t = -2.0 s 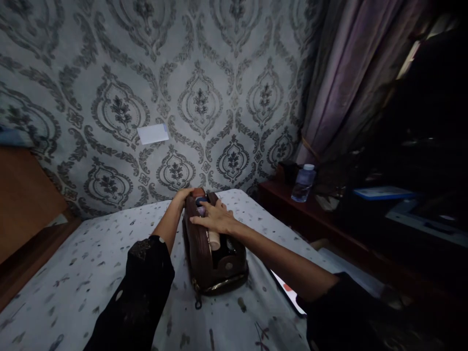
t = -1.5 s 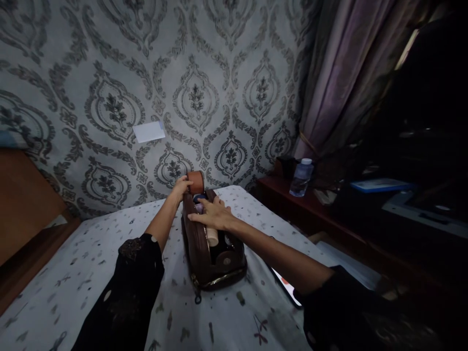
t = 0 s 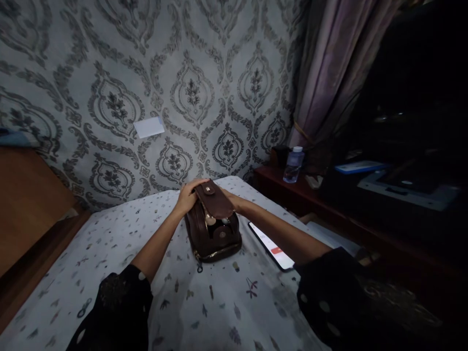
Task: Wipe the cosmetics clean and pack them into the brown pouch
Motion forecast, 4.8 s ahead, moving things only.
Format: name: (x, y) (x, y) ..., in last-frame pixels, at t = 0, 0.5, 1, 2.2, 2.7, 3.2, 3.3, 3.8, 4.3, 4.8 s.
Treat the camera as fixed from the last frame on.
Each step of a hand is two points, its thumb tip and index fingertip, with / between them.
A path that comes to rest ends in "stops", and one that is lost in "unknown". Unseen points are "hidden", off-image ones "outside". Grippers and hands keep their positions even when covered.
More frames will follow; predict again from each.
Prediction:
left hand: (201, 191)/(210, 181) (199, 195)/(210, 187) (209, 216)/(207, 198) (185, 184)/(187, 181) unknown

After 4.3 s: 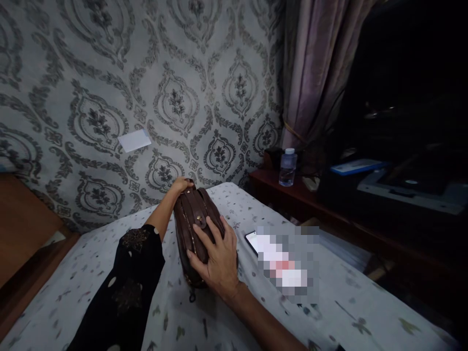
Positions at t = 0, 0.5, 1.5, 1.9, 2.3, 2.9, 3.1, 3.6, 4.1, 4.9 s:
left hand: (194, 178)/(192, 178) (193, 177)/(193, 177) (179, 187)/(176, 186) (179, 185)/(182, 188) (195, 181)/(192, 179) (195, 180)/(193, 180) (194, 185)/(193, 185) (179, 190)/(176, 187) (179, 194)/(176, 196) (196, 184)/(192, 188)

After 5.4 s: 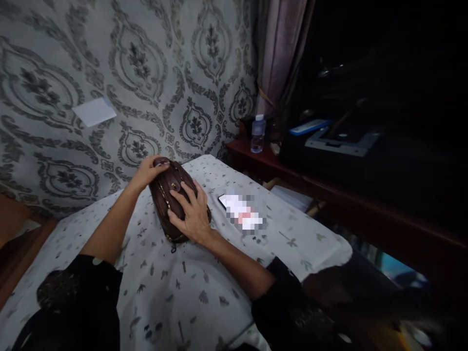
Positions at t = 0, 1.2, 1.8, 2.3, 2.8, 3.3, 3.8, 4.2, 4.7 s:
right hand: (170, 211)/(171, 192) (171, 210)/(170, 193) (177, 207)/(175, 193) (178, 205)/(177, 190) (173, 211)/(171, 196) (173, 209)/(172, 194) (179, 213)/(181, 194) (175, 215)/(177, 196) (172, 215)/(175, 200)

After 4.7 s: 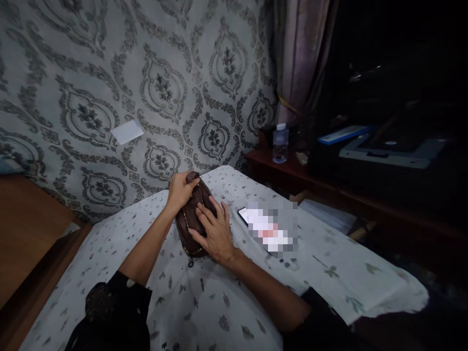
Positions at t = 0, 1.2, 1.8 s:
left hand: (198, 179)/(194, 185) (175, 190)/(175, 195) (179, 201)/(176, 208)

